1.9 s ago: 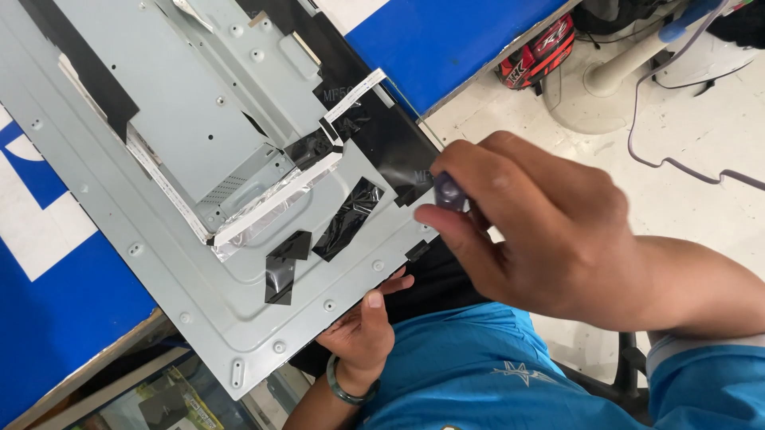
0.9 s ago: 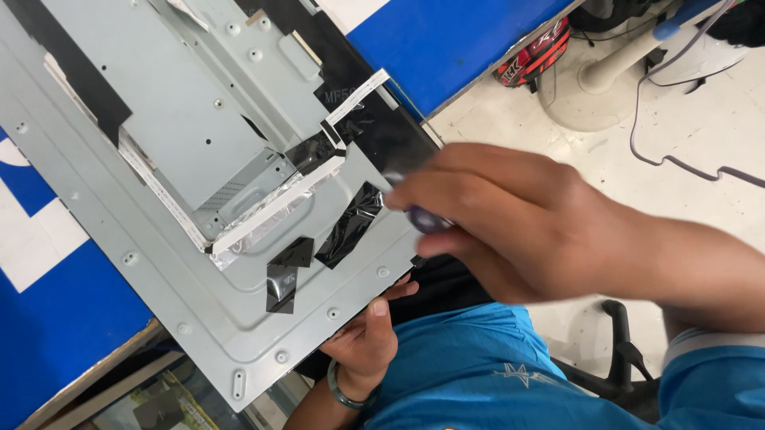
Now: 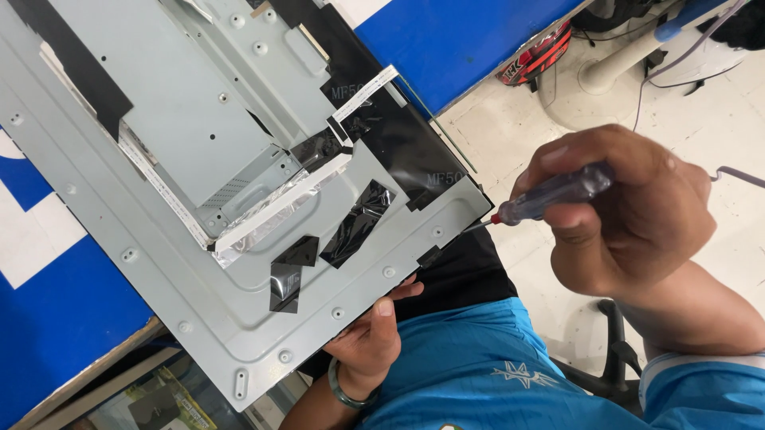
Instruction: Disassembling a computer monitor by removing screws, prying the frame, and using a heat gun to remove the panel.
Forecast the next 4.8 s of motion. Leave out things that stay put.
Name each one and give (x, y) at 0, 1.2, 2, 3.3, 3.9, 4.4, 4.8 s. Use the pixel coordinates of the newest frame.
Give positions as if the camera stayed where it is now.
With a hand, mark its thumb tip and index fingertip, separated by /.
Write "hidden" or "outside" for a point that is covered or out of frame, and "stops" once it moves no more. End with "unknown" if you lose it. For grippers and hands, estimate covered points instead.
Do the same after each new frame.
LCD monitor panel with gray metal back: (191, 131) (195, 128) (197, 111) (226, 131) (234, 138) stops
clear-handled screwdriver with red collar: (526, 208) (492, 275) (554, 272) (537, 160) (565, 137) (611, 142) (584, 156)
left hand: (389, 297)/(367, 265) (391, 296)/(379, 281) (379, 296)/(382, 294) (482, 224)/(466, 199) (492, 229)/(471, 188) (489, 234)/(480, 203) (489, 232)/(478, 201)
right hand: (561, 206)/(552, 158) (504, 304)/(514, 289) (586, 299)/(606, 273) (547, 155)/(519, 128) (620, 116)/(628, 84) (676, 120)/(697, 80) (622, 164)/(612, 133)

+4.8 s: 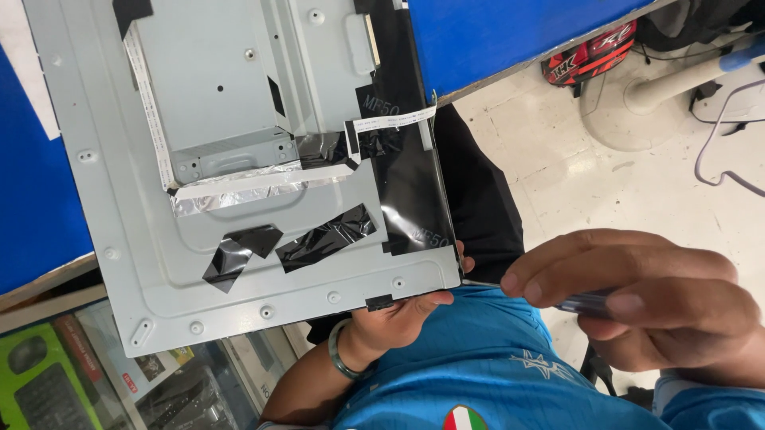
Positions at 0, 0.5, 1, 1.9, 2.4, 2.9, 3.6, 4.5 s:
LCD monitor panel with gray metal back: (245, 93) (246, 92) (244, 93) (245, 96) (246, 97) (251, 92) (246, 93) (238, 26)
clear-handled screwdriver with red collar: (564, 301) (562, 302) (557, 308) (548, 313) (564, 318) (521, 250) (692, 256) (472, 274)
left hand: (447, 301)/(452, 267) (449, 300)/(455, 260) (448, 300)/(452, 261) (450, 303)/(456, 265) (451, 301)/(458, 265) (442, 268)/(457, 251) (395, 294)/(370, 257) (104, 380)/(151, 330)
right hand: (595, 327)/(600, 300) (595, 330)/(599, 301) (585, 341)/(590, 316) (579, 376)/(569, 342) (580, 331)/(553, 313) (556, 245)/(577, 230) outside/(725, 236) (452, 289)/(426, 236)

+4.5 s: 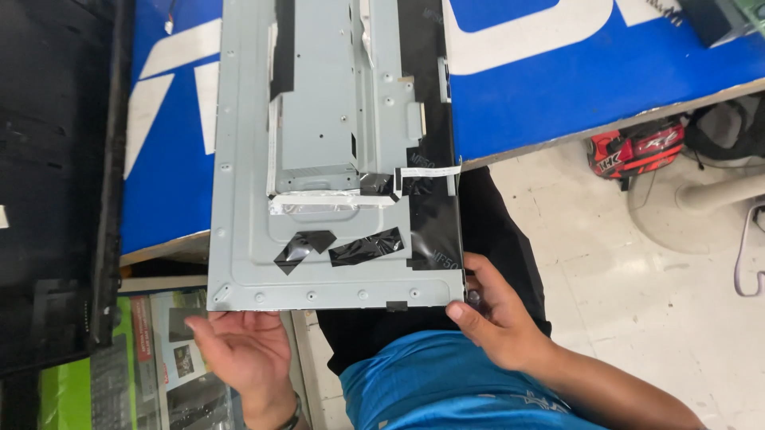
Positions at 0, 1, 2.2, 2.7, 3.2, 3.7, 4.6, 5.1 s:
LCD monitor panel with gray metal back: (338, 102) outside outside outside outside outside outside outside
clear-handled screwdriver with red collar: (473, 299) hidden (449, 105) (388, 68) (364, 68) (356, 66) (436, 95) (411, 106)
left hand: (187, 320)/(225, 294) outside (75, 257)/(82, 194) (44, 211)/(63, 193) (231, 114)/(195, 69) (233, 108)/(230, 69) (194, 42)/(200, 20) (191, 44)/(204, 19)
right hand: (454, 305)/(442, 264) (356, 164)/(331, 147) (444, 49)/(420, 62) (326, 76)/(333, 48) (308, 67)/(314, 46) (306, 63)/(303, 35) (433, 61)/(410, 63) (421, 129)/(418, 95)

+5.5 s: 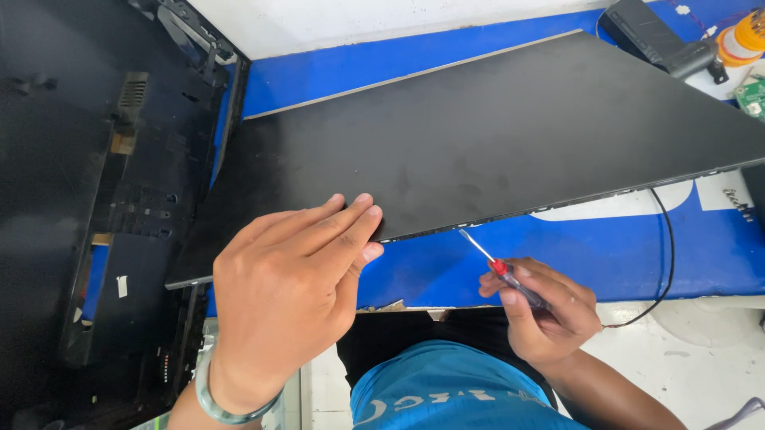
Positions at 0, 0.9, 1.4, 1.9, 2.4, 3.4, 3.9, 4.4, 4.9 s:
clear-handled screwdriver with red collar: (503, 272) (522, 265) (517, 269) (525, 271) (525, 270) (525, 268) (518, 270) (516, 280) (550, 261)
right hand: (505, 289)/(515, 273) (520, 286)/(538, 264) (518, 289)/(533, 267) (524, 291)/(540, 270) (527, 290)/(542, 269) (524, 292)/(541, 268) (519, 292)/(533, 270) (512, 293)/(538, 283) (535, 272)/(543, 249)

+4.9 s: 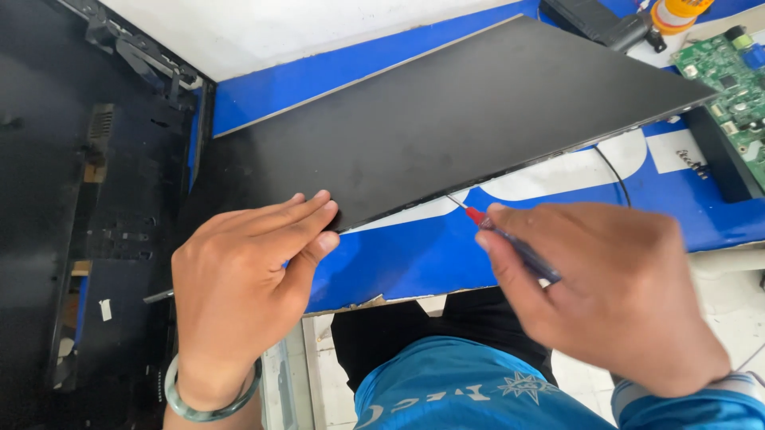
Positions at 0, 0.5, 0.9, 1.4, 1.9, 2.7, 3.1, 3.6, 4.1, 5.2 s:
LCD monitor panel with gray metal back: (400, 136) (400, 131) (399, 129) (380, 114) (379, 110) (398, 112) (374, 116) (371, 118) (377, 116) (384, 120)
clear-handled screwdriver with red collar: (497, 231) (510, 210) (517, 229) (518, 214) (497, 198) (621, 162) (633, 160) (638, 162) (630, 176) (576, 208)
blue spray bottle with white nozzle: hidden hidden hidden outside outside outside outside outside outside (749, 158)
left hand: (329, 226)/(336, 206) (348, 231)/(362, 197) (400, 194)/(406, 185) (385, 163)/(394, 168) (399, 169)/(383, 151) (385, 176)/(360, 159) (253, 224)/(245, 189) (277, 258)/(273, 248) (368, 202)/(375, 165) (344, 183)/(350, 185)
right hand: (484, 242)/(490, 220) (487, 228)/(515, 206) (502, 236)/(498, 219) (493, 215)/(494, 208) (483, 210)/(491, 190) (599, 183)/(608, 172) (611, 184)/(618, 166) (617, 181)/(625, 168) (610, 191)/(613, 173) (755, 152)/(737, 156)

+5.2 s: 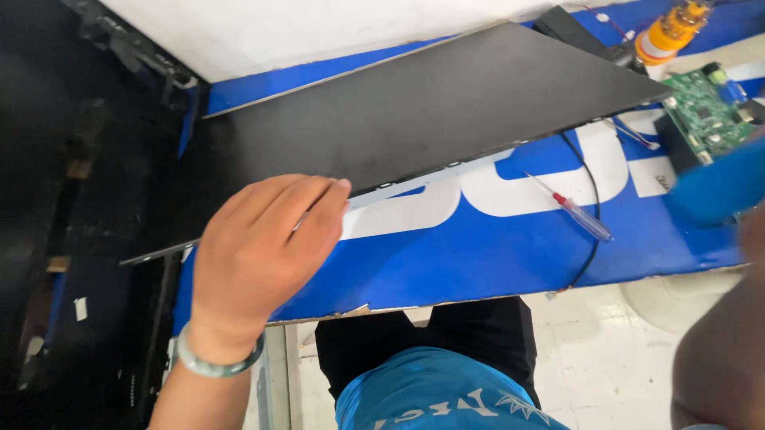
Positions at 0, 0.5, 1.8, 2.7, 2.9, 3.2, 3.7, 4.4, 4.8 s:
LCD monitor panel with gray metal back: (377, 129) (379, 126) (378, 125) (368, 116) (361, 115) (363, 114) (365, 118) stops
blue spray bottle with white nozzle: (723, 185) (486, 271) (453, 230) (757, 138) outside outside outside outside outside
left hand: (332, 190)/(338, 193) (330, 175)/(337, 190) (366, 192)/(347, 167) (359, 154)/(334, 144) (344, 135)/(334, 144) (357, 147)/(338, 146) (359, 148)/(341, 147) (353, 150)/(335, 141) (361, 175)/(341, 157)
right hand: (729, 180)/(712, 183) (478, 260)/(489, 211) (429, 232)/(442, 192) outside outside outside outside outside (595, 83)/(610, 61)

